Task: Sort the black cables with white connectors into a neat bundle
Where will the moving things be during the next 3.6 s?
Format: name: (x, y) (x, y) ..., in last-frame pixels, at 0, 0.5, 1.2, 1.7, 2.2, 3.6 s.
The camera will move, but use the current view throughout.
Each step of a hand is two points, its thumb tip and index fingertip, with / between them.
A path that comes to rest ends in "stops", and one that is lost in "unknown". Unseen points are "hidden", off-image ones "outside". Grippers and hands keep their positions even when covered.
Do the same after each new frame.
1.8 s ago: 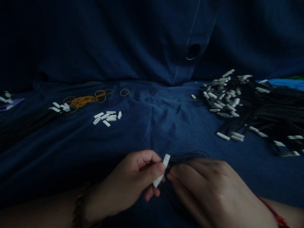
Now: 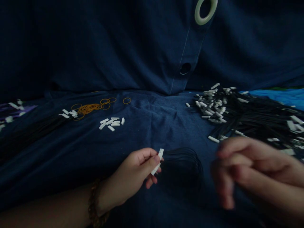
left hand: (161, 156)/(161, 164) (163, 157)/(163, 168) (164, 157)/(164, 168) (164, 159)/(163, 170) (164, 159)/(163, 169) (163, 160)/(161, 167)
right hand: (209, 166)/(200, 167) (184, 178)/(189, 195) (180, 179)/(189, 197) (181, 180)/(190, 198) (180, 178)/(185, 194) (188, 174)/(182, 158)

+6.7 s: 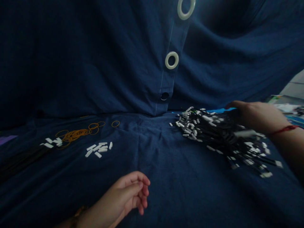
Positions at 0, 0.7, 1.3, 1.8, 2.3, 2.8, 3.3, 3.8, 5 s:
bundle of black cables with white connectors: hidden (221, 119) (220, 124) (291, 58) (221, 146) (155, 201) (150, 203) (159, 195) (139, 194)
left hand: (147, 184)/(150, 186) (148, 185)/(149, 186) (146, 186)/(150, 187) (147, 185)/(150, 186) (143, 180)/(149, 177) (141, 166)/(145, 162) (125, 154)/(130, 148) (135, 162)/(136, 164) (135, 164)/(135, 165)
right hand: (230, 117)/(229, 111) (211, 115)/(213, 114) (215, 118)/(216, 117) (296, 46)/(292, 38) (208, 90)/(190, 117) (139, 183)/(135, 187) (140, 179)/(132, 186) (144, 163)/(141, 166) (138, 174)/(141, 181)

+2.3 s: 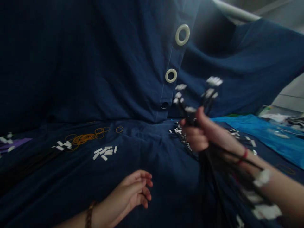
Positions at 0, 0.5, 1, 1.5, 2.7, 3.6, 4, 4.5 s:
bundle of black cables with white connectors: (209, 149) (157, 198) (153, 200) (161, 193) (144, 191) (142, 194) (144, 200) (146, 198)
left hand: (147, 179)/(152, 178) (145, 167)/(149, 164) (131, 156)/(135, 151) (140, 164)/(141, 166) (140, 165)/(140, 166) (134, 157)/(135, 166) (145, 169)/(140, 173) (136, 162)/(138, 163)
right hand: (198, 108)/(186, 126) (145, 181)/(140, 186) (145, 178)/(137, 186) (148, 165)/(145, 168) (143, 174)/(144, 182) (156, 158)/(162, 168) (140, 181)/(140, 178) (146, 172)/(153, 181)

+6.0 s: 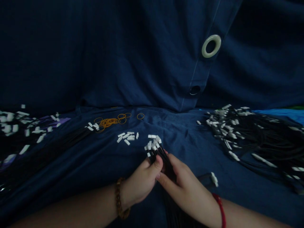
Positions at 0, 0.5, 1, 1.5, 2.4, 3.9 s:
bundle of black cables with white connectors: (174, 193) (177, 190) (180, 193) (175, 196) (183, 197) (190, 145)
left hand: (162, 155)/(169, 154) (163, 156)/(166, 145) (171, 169)/(171, 149) (159, 153)/(165, 146) (156, 148)/(161, 148) (148, 140)/(153, 140)
right hand: (157, 173)/(156, 161) (168, 155)/(165, 157) (167, 159)/(163, 157) (162, 171)/(157, 152) (163, 174)/(162, 169) (208, 166)/(210, 166)

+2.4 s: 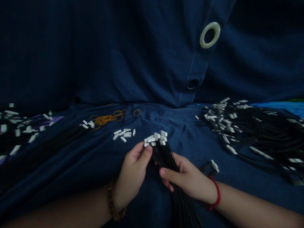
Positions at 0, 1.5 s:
bundle of black cables with white connectors: (180, 193) (187, 140)
left hand: (152, 145)/(158, 144) (143, 137)/(148, 136)
right hand: (159, 171)/(158, 166) (205, 161)/(207, 161)

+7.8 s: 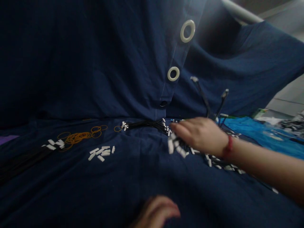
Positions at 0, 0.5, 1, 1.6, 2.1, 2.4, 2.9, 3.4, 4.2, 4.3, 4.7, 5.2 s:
bundle of black cables with white connectors: (202, 130) (179, 179) (182, 167) (178, 173) (178, 177) (178, 175) (178, 179) (178, 178) (176, 173) stops
right hand: (179, 132)/(172, 127) (158, 188)/(145, 164) (175, 167)/(171, 170) (167, 174)/(166, 176) (168, 177)/(163, 178) (168, 177)/(162, 176) (170, 180)/(165, 180) (178, 181)/(166, 178) (175, 172)/(167, 173) (175, 169)/(168, 170) (177, 172)/(170, 174) (177, 171)/(171, 172)

